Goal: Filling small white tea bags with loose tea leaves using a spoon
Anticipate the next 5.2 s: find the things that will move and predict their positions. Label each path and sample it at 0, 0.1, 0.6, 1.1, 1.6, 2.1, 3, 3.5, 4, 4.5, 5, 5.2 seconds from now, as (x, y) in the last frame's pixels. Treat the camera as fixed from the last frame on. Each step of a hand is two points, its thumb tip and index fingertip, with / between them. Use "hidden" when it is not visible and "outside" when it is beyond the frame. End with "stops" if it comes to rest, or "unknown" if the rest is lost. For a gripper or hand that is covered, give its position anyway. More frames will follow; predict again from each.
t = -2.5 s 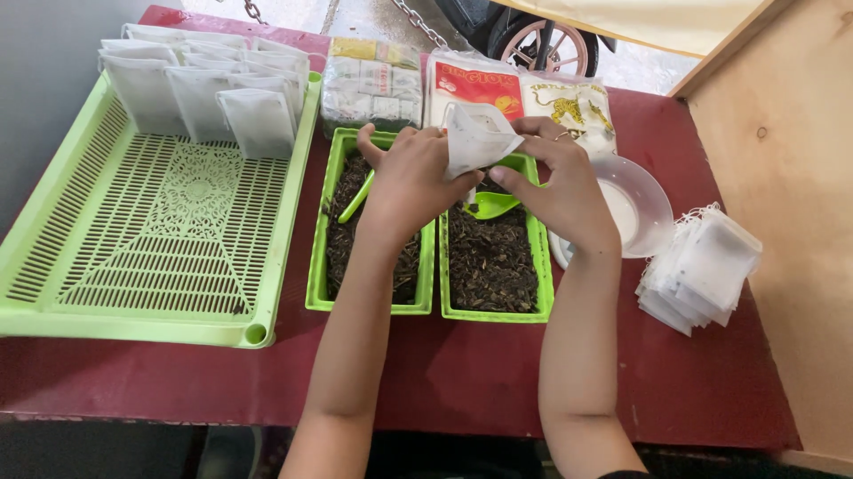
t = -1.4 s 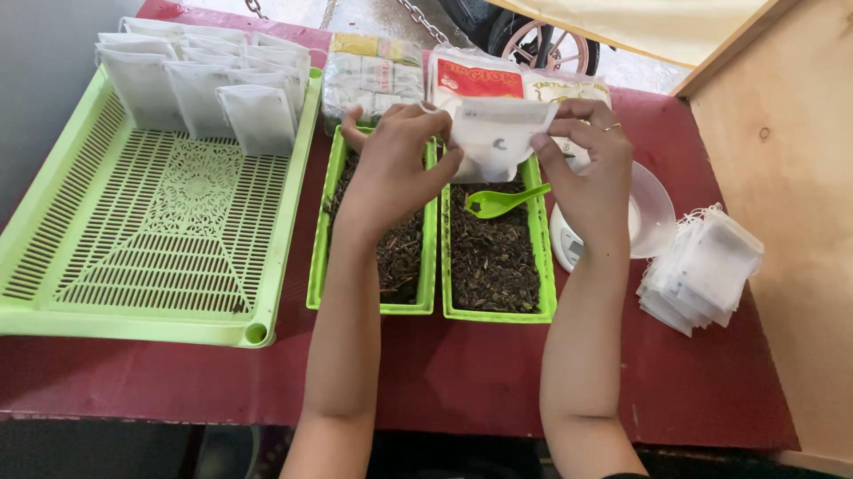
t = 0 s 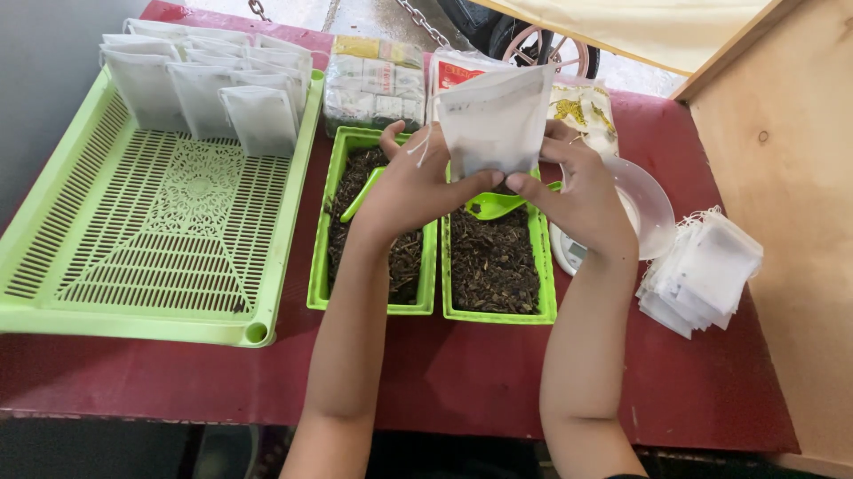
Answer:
white tea bag with tea leaves: (494, 124) (496, 120) (520, 102) (504, 120) (512, 168) (510, 166) (478, 171) (493, 175) (481, 180) (496, 170) (492, 159) (483, 158)
left hand: (500, 177)/(487, 149) (499, 182)/(482, 157) (485, 160)/(481, 163) (492, 168)/(487, 153) (485, 199)/(474, 167) (503, 154)/(481, 149) (474, 145)/(471, 146) (481, 164)/(476, 148) (472, 157)/(472, 153) (521, 215)/(505, 140) (467, 202)/(455, 168) (461, 199)/(447, 165)
right hand: (504, 184)/(504, 156) (506, 175)/(508, 149) (512, 158)/(516, 132) (503, 173)/(502, 154) (522, 151)/(536, 150) (502, 148)/(524, 150) (501, 161)/(493, 139) (493, 170)/(513, 159) (496, 167)/(503, 143) (524, 156)/(531, 145) (535, 164)/(534, 117) (536, 189)/(546, 173)

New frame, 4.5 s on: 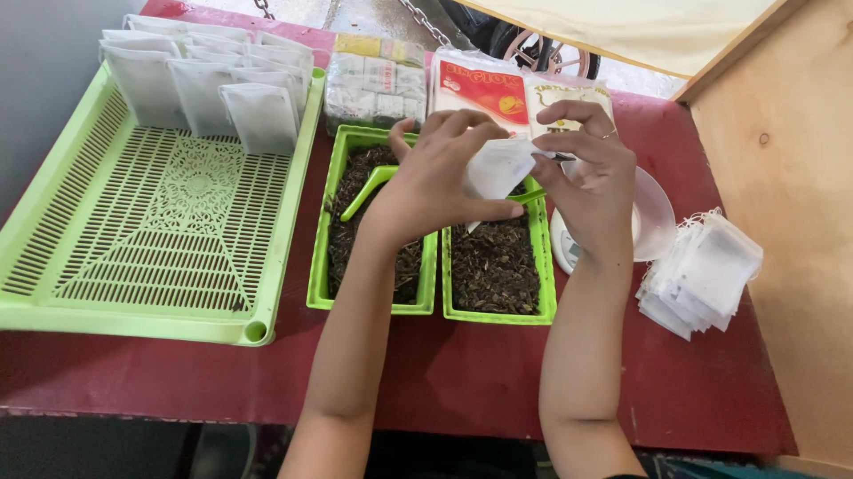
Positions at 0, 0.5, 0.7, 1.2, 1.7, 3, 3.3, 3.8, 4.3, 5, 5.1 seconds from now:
white tea bag with tea leaves: (498, 170) (493, 159) (485, 157) (488, 159) (489, 159) (475, 165) (456, 167) (477, 186) stops
green plastic spoon: (525, 197) (525, 197) (525, 197) (497, 191) (487, 190) (545, 167) (557, 159) (560, 157) (551, 154) stops
left hand: (523, 216)/(508, 140) (468, 201)/(457, 168) (462, 199)/(448, 164) (467, 199)/(449, 165) (467, 195)/(449, 166) (453, 198)/(432, 172) (437, 200)/(410, 181) (443, 220)/(425, 208) (456, 215)/(434, 197) stops
right hand: (526, 156)/(534, 145) (537, 164)/(536, 117) (537, 189)/(547, 174) (542, 184)/(537, 171) (530, 172)/(531, 178) (583, 141)/(575, 147) (622, 130)/(614, 130) (621, 126)/(606, 132) (600, 124)/(589, 134) stops

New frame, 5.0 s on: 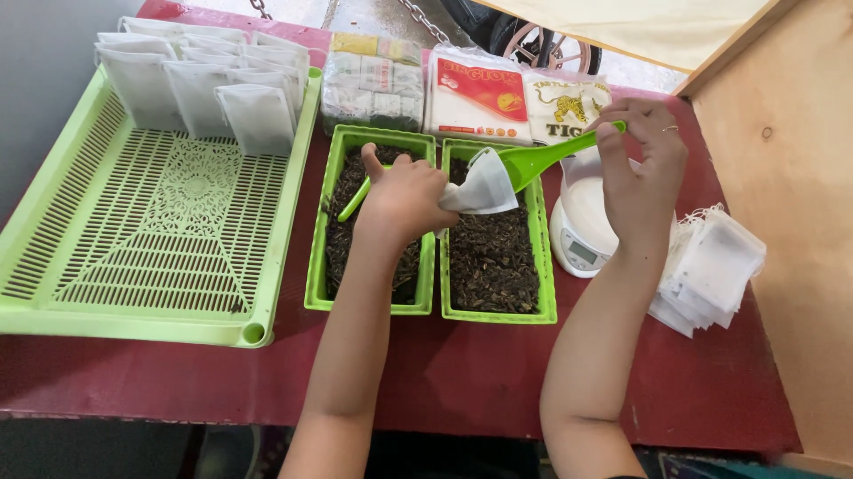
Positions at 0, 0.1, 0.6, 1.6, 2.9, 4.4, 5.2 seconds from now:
white tea bag with tea leaves: (481, 188) (481, 188) (457, 167) (495, 149) (505, 135) (524, 134) (510, 146)
green plastic spoon: (548, 156) (548, 157) (529, 179) (503, 212) stops
left hand: (453, 211)/(434, 196) (452, 211)/(434, 195) (434, 192)/(412, 181) (469, 168)/(461, 143) (497, 197)/(492, 165) (499, 196)/(491, 171) (494, 181)/(484, 168)
right hand: (602, 122)/(590, 131) (603, 121)/(590, 131) (569, 151)/(566, 151) (523, 149)/(531, 145) (505, 192)/(507, 138) (521, 148)/(524, 126) (496, 153)/(508, 139)

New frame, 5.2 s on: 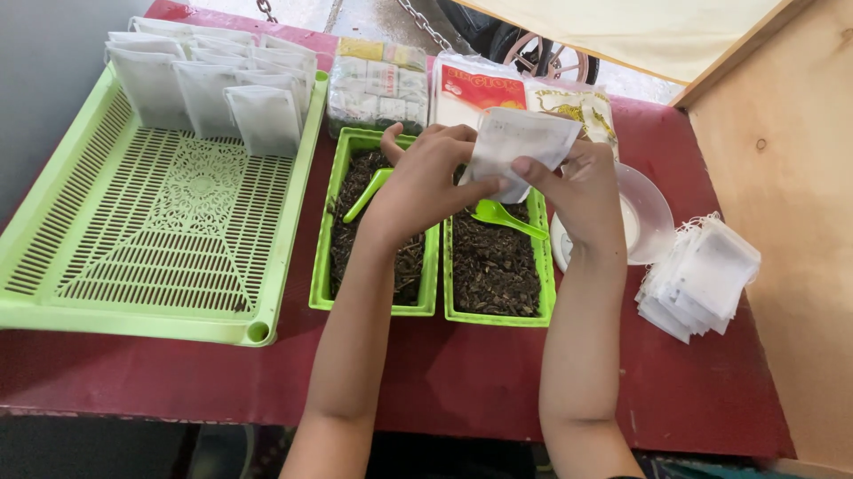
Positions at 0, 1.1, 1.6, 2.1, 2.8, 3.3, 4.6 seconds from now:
white tea bag with tea leaves: (517, 153) (509, 145) (489, 144) (488, 147) (500, 136) (607, 128) (639, 173)
left hand: (500, 186)/(491, 174) (482, 158)/(481, 157) (458, 158)/(455, 156) (454, 150)/(453, 152) (466, 136)/(470, 136) (581, 119)/(577, 125) (596, 152)/(598, 136)
right hand: (504, 160)/(515, 146) (497, 159)/(506, 136) (510, 157)/(503, 157) (517, 156)/(518, 156) (526, 147)/(528, 143) (629, 144)/(633, 141) (682, 197)/(675, 198)

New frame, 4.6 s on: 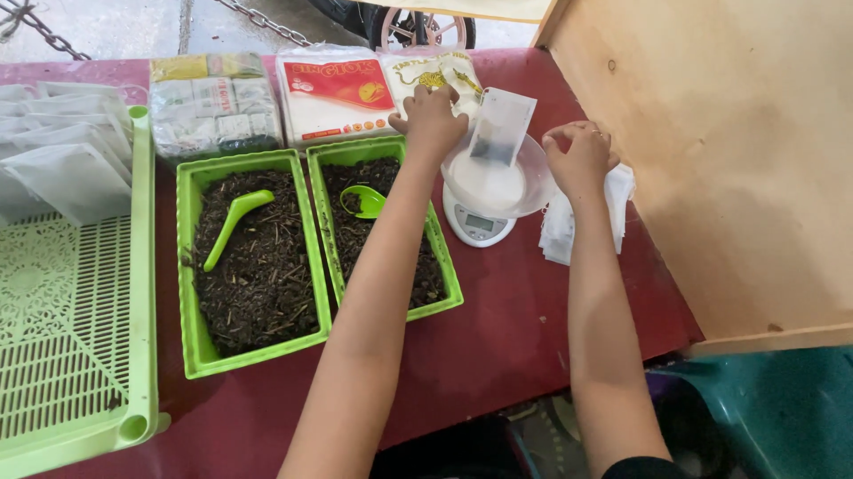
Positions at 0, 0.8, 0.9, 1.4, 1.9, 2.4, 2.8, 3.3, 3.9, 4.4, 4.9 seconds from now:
white tea bag with tea leaves: (501, 126) (501, 126) (501, 126) (507, 125) (511, 134) (441, 98) (231, 105) outside (11, 201) (16, 188) (23, 196)
left hand: (457, 118)/(456, 101) (455, 128)/(456, 115) (460, 125)/(459, 115) (483, 125)/(475, 113) (479, 121)/(486, 112) (405, 87)/(407, 87) (188, 101)/(189, 100) outside outside outside outside
right hand: (549, 140)/(544, 143) (560, 147)/(556, 151) (557, 145)/(552, 152) (533, 136)/(528, 128) (529, 138)/(535, 137) (464, 102)/(469, 100) (257, 102)/(262, 103) (7, 191)/(12, 194) (42, 189)/(28, 174) (71, 211)/(7, 178) (72, 170)/(57, 163)

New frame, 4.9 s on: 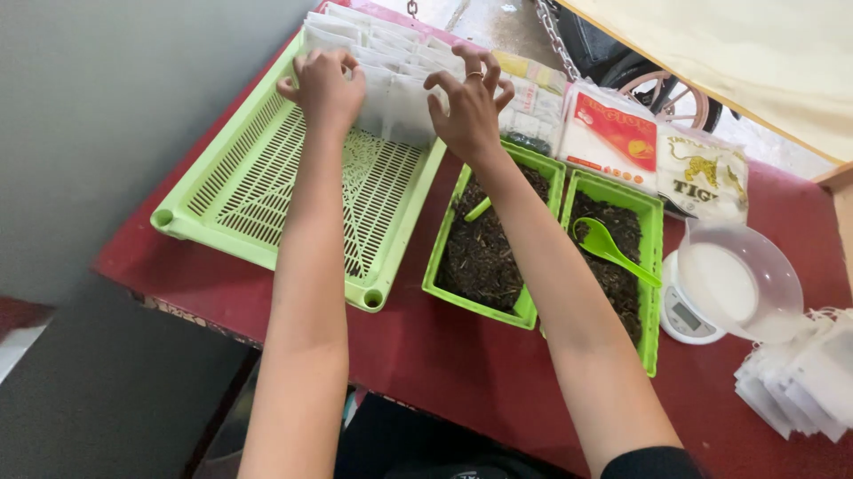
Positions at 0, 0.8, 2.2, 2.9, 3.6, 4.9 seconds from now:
empty white tea bag: (826, 373) (826, 373) (803, 346) (798, 259) (594, 188) (605, 216)
left hand: (350, 72)/(357, 77) (731, 188)/(722, 185) (794, 339)/(799, 328) (846, 256)/(832, 231) (636, 148)/(617, 137) (636, 197)/(637, 201)
right hand: (433, 99)/(429, 90) (764, 198)/(759, 188) (851, 361)/(842, 357) outside/(850, 294) (639, 186)/(638, 195) (661, 209)/(659, 205)

